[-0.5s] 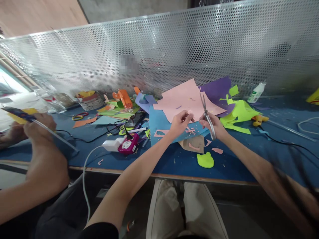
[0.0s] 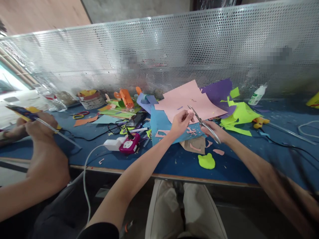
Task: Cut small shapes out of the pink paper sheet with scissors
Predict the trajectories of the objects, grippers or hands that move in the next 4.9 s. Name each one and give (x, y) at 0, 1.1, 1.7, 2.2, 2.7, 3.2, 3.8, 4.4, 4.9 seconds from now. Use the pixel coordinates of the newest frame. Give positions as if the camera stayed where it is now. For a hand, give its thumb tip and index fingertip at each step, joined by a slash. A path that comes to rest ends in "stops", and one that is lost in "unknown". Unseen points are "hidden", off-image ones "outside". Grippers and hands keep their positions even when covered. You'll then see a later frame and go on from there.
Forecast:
metal scissors: (201, 122) (201, 123) (206, 119) (202, 123) (202, 122) (202, 122) (217, 110) (218, 110) (208, 119)
small pink paper cutout: (191, 113) (193, 113) (189, 112) (191, 113) (192, 113) (191, 113) (200, 120) (201, 120) (191, 109)
left hand: (194, 113)/(192, 120) (196, 114)/(192, 120) (193, 112)/(190, 118) (195, 114)/(191, 121) (196, 115)/(191, 121) (195, 114)/(190, 120) (202, 124)/(198, 126) (200, 123)/(200, 125) (192, 113)/(191, 116)
right hand: (199, 128)/(203, 131) (203, 128)/(203, 133) (201, 124)/(204, 126) (201, 128)/(201, 131) (203, 128)/(205, 133) (201, 130)/(204, 131) (202, 118)/(207, 119) (203, 118)/(211, 117) (200, 123)/(204, 124)

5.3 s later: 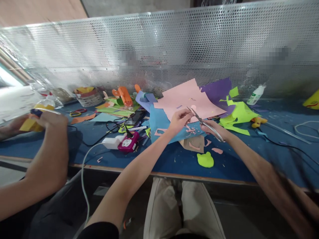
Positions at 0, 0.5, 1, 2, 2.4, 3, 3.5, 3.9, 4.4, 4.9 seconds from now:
metal scissors: (202, 122) (202, 123) (202, 122) (215, 109) (214, 109) (202, 121) stops
small pink paper cutout: (193, 108) (195, 110) (192, 109) (200, 120) (199, 120) (193, 106) (193, 113) (193, 115) (192, 114) (193, 109)
left hand: (194, 114)/(193, 117) (196, 115)/(194, 119) (193, 114)/(191, 118) (196, 122)/(195, 126) (195, 122)/(194, 125) (189, 109)/(190, 114) (195, 113)/(195, 117) (194, 114)/(193, 120) (194, 114)/(193, 120) (188, 112)/(188, 118)
right hand: (199, 128)/(204, 130) (201, 129)/(205, 132) (198, 128)/(204, 131) (203, 119)/(210, 117) (203, 119)/(209, 118) (196, 128)/(201, 128) (195, 128)/(201, 130) (194, 129)/(201, 130) (195, 127)/(203, 132) (196, 126)/(202, 127)

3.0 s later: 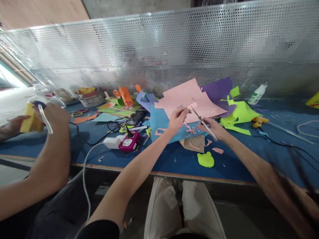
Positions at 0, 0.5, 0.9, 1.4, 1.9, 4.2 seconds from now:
small pink paper cutout: (193, 106) (193, 113) (193, 114) (192, 114) (193, 109) (195, 121)
left hand: (189, 109)/(190, 114) (195, 113)/(196, 117) (194, 114)/(193, 120) (194, 114)/(193, 120) (188, 112)/(188, 117) (192, 124)/(192, 123)

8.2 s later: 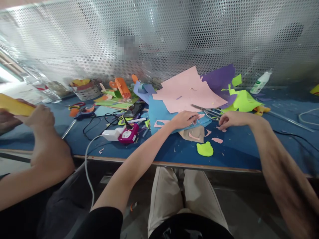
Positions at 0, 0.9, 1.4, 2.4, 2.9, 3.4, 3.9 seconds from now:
small pink paper cutout: (201, 116) (190, 103) (198, 107) (200, 107) (199, 107) (198, 111) (197, 109)
small pink paper cutout: (223, 129) (213, 106) (201, 107) (201, 107) (200, 107) (199, 111) (198, 109)
left hand: (200, 118)/(198, 123) (193, 105)/(195, 110) (197, 110)/(197, 113) (200, 111)/(200, 112) (199, 115)/(199, 106) (198, 113)/(200, 111) (195, 108)/(195, 107)
right hand: (219, 129)/(220, 128) (210, 114)/(213, 115) (200, 109)/(204, 105) (200, 108)/(205, 105) (201, 110)/(203, 106) (200, 112)/(202, 107) (200, 114)/(199, 113)

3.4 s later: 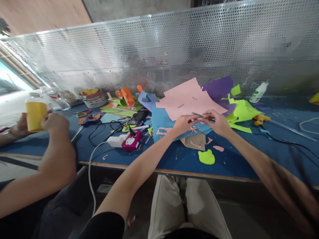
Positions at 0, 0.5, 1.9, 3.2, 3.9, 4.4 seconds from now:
small pink paper cutout: (199, 119) (199, 118) (200, 118) (199, 119) (189, 110) (188, 113)
left hand: (199, 121)/(201, 119) (197, 116)/(197, 115) (199, 119)/(200, 119) (198, 121)/(199, 122) (190, 109)/(191, 112) (187, 107)/(187, 111)
right hand: (201, 120)/(203, 115) (201, 121)/(201, 121) (201, 119)/(201, 118) (200, 120)/(200, 121) (208, 119)/(210, 118) (213, 124)/(213, 119)

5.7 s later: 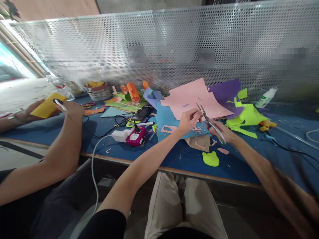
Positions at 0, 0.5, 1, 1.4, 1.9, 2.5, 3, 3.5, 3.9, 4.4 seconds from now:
metal scissors: (208, 121) (207, 121) (211, 120) (210, 123) (213, 118) (218, 116) stops
small pink paper cutout: (201, 114) (202, 115) (203, 116) (203, 117) (202, 118) (207, 119) (206, 121) (207, 121) (207, 122) (226, 133)
left hand: (202, 111)/(202, 118) (202, 113)/(202, 119) (202, 114)/(203, 120) (203, 116)/(202, 122) (202, 116)/(202, 122) (204, 121)/(204, 119) (205, 124)/(205, 120) (206, 124)/(203, 126) (205, 125)/(204, 126) (193, 115)/(190, 110)
right hand: (208, 128)/(208, 130) (205, 128)/(211, 131) (211, 127)/(212, 128) (211, 129)/(212, 131) (209, 124)/(219, 128) (212, 123)/(210, 120) (210, 120)/(209, 124) (209, 123)/(209, 126) (208, 124)/(209, 128) (225, 131)/(227, 131)

